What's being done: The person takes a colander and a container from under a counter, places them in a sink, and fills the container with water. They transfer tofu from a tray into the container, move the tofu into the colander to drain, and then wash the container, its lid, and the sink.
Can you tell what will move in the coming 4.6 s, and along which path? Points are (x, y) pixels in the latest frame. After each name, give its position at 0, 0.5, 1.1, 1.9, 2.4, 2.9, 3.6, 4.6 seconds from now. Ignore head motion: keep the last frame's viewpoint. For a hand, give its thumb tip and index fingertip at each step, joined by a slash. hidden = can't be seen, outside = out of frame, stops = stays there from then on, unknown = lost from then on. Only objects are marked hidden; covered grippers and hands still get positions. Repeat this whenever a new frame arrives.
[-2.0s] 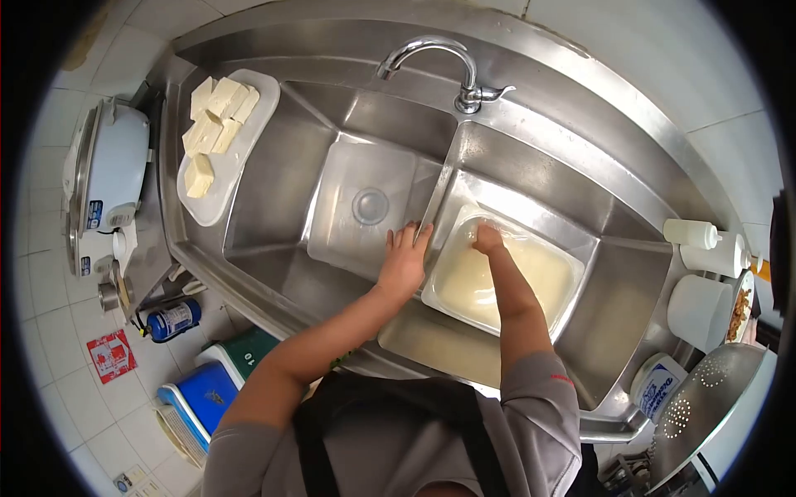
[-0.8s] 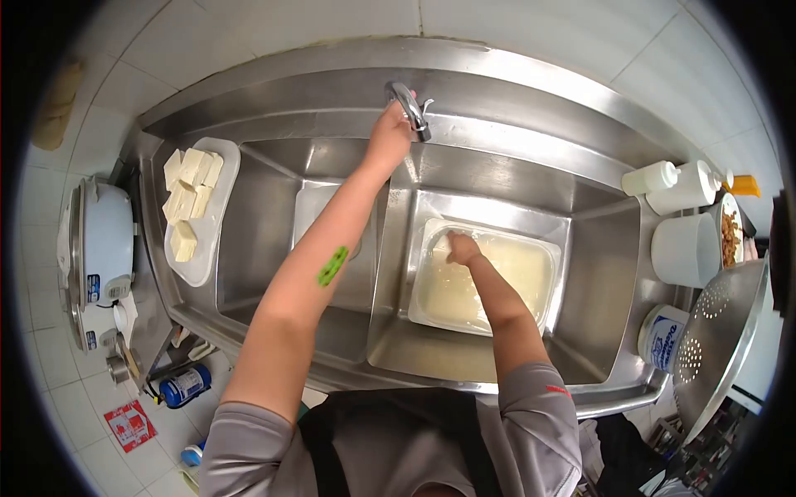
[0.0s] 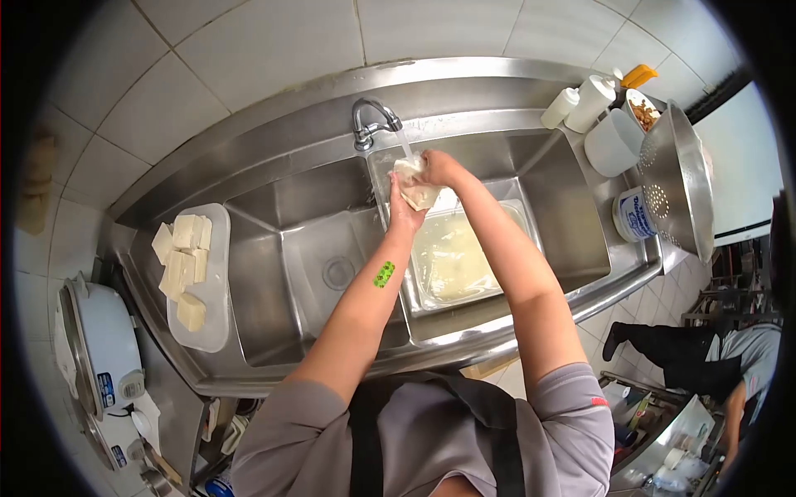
white tofu block: (417, 184) (418, 189) (350, 290) (373, 302) (371, 310) (386, 306) stops
white tofu block: hidden hidden hidden hidden hidden (433, 253) (417, 200) (337, 261)
left hand: (389, 174)/(410, 171) (404, 165)/(423, 170) (352, 286)/(340, 271) (380, 306)/(369, 286) (363, 313)/(362, 305) (374, 302)/(369, 289) (413, 196)/(424, 197) (338, 261)/(336, 263)
right hand: (409, 188)/(422, 161) (401, 143)/(404, 144) (413, 187)/(411, 186) (430, 258)/(429, 244) (441, 261)/(442, 258) (438, 263)/(431, 247) (426, 179)/(434, 167) (431, 254)/(429, 250)

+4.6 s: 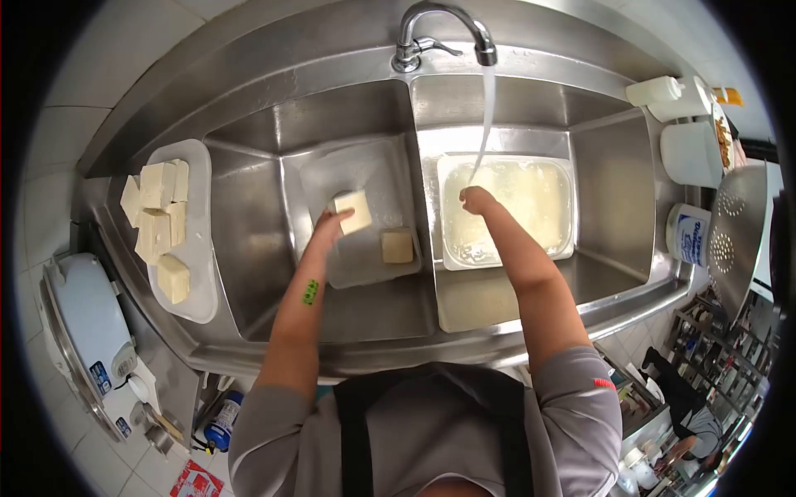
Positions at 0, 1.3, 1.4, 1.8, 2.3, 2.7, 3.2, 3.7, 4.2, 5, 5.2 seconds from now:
white tofu block: (352, 211) (373, 259) stops
white tofu block: hidden hidden hidden (477, 231) (493, 153) (498, 150) (357, 198) (391, 219) (396, 222) stops
left hand: (351, 209)/(348, 208) (370, 242)/(355, 246) (374, 241)/(362, 244) (364, 183)/(348, 168) (495, 145)/(489, 151) (503, 144)/(491, 137) (353, 197)/(347, 188) (389, 215)/(381, 215) (400, 224)/(380, 208) (375, 190)/(365, 175) (384, 225)/(378, 208)
right hand: (465, 207)/(462, 201) (472, 249)/(474, 239) (471, 251)/(475, 240) (483, 241)/(478, 218) (520, 122)/(525, 111) (497, 107)/(498, 104) (471, 116)/(463, 124) (469, 170)/(467, 170) (496, 186)/(491, 176) (459, 202)/(464, 200) (458, 204)/(460, 202)

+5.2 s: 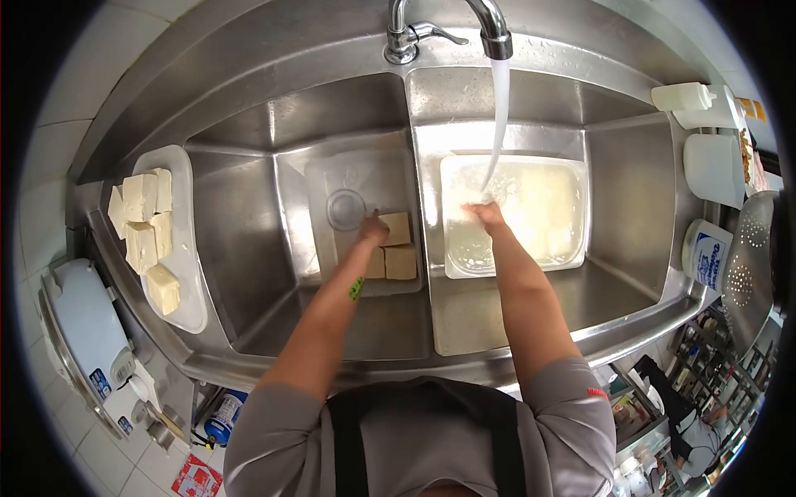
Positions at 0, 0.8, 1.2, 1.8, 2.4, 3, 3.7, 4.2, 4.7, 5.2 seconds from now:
white tofu block: hidden (511, 226) (358, 201) (367, 232) stops
white tofu block: hidden hidden hidden hidden hidden hidden (511, 226) (346, 208) (381, 193) (391, 195)
left hand: (382, 229)/(376, 210) (365, 202)/(354, 181) (313, 200)/(353, 170) (370, 231)/(351, 216) (368, 220)/(344, 213) (351, 198)/(337, 191) (382, 206)/(379, 189) (337, 202)/(352, 172) (389, 182)/(376, 180) (399, 181)/(371, 180)
right hand: (462, 208)/(465, 205) (515, 239)/(517, 201) (353, 228)/(409, 157) (515, 234)/(514, 227) (495, 219)/(496, 209) (507, 227)/(509, 222) (520, 249)/(517, 211) (348, 238)/(382, 170) (493, 249)/(501, 229) (520, 245)/(526, 234)

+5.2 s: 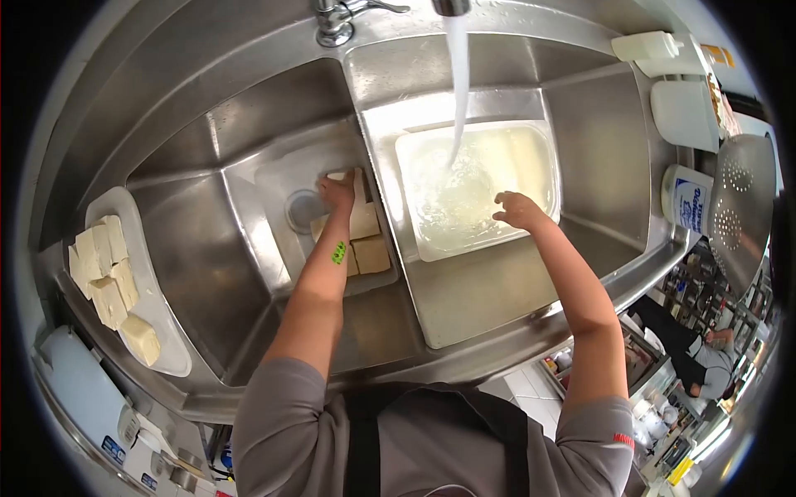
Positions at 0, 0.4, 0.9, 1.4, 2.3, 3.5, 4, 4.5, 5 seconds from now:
white tofu block: hidden hidden hidden (515, 225) (320, 196) (313, 200) stops
white tofu block: hidden hidden hidden hidden hidden hidden (486, 175) (389, 279) (348, 253)
left hand: (355, 172)/(325, 176) (342, 186)/(312, 186) (304, 218)/(291, 215) (463, 257)/(447, 218) (327, 196)/(322, 199) (309, 173)/(292, 161) (375, 185)/(374, 165) (373, 262)/(378, 221) (348, 243)/(328, 234)
right hand: (494, 217)/(498, 204) (470, 216)/(464, 208) (470, 234)/(469, 219) (511, 234)/(501, 192) (526, 232)/(531, 216) (466, 158)/(474, 154) (485, 177)/(491, 156) (402, 296)/(403, 205) (466, 272)/(460, 245)

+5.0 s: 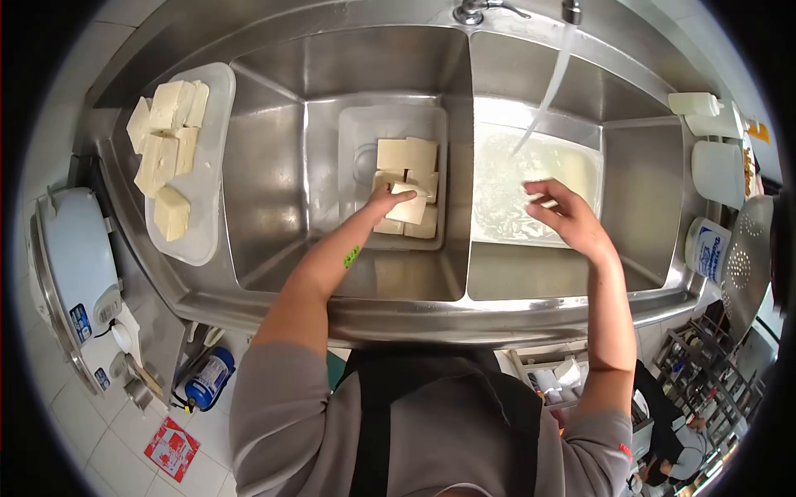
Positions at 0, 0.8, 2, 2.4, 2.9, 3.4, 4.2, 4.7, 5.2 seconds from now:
white tofu block: (407, 204) (427, 122) (422, 120) (425, 123) (422, 130) stops
white tofu block: hidden hidden hidden hidden hidden hidden hidden (504, 218) (568, 200)
left hand: (411, 194)/(390, 186) (434, 133)/(427, 113) (426, 124)/(416, 116) (427, 126)/(415, 122) (426, 130)/(403, 115) (430, 150)/(426, 126) (409, 170)/(403, 156) (476, 167)/(475, 146) (555, 198)/(531, 171)
right hand: (533, 208)/(530, 191) (562, 273)/(570, 253) (567, 278)/(575, 258) (568, 276)/(577, 257) (576, 270)/(584, 250) (570, 243)/(571, 234) (521, 211)/(522, 208) (501, 219)/(502, 206) (571, 201)/(559, 182)

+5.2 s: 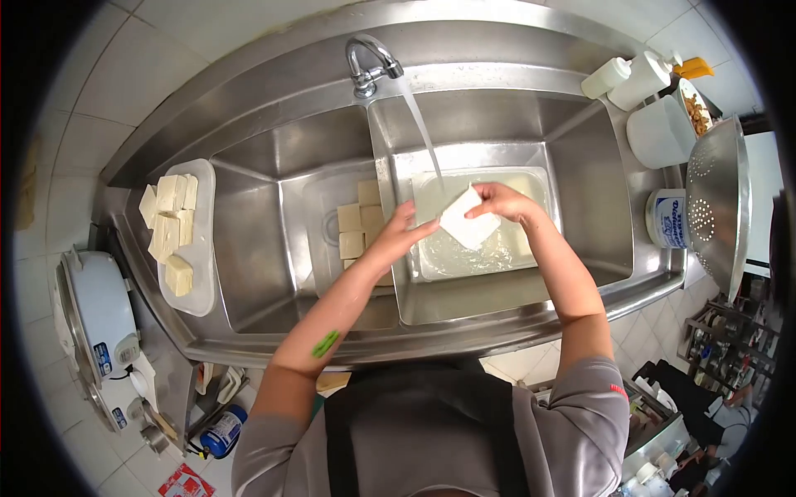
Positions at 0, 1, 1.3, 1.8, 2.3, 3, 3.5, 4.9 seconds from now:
white tofu block: (469, 219) (443, 167) (356, 176) (328, 188) (332, 192) (328, 188) (347, 195) (347, 195)
left hand: (434, 220)/(422, 204) (448, 187)/(426, 164) (362, 175)/(360, 161) (331, 189)/(327, 182) (334, 196)/(331, 185) (332, 196)/(326, 182) (350, 202)/(350, 183) (349, 189)/(350, 182)
right hand: (469, 219)/(460, 205) (397, 41)/(389, 47) (459, 88)/(453, 85) (497, 208)/(491, 204) (507, 219)/(501, 215) (498, 218)/(495, 215) (513, 228)/(517, 226) (484, 240)/(487, 241)

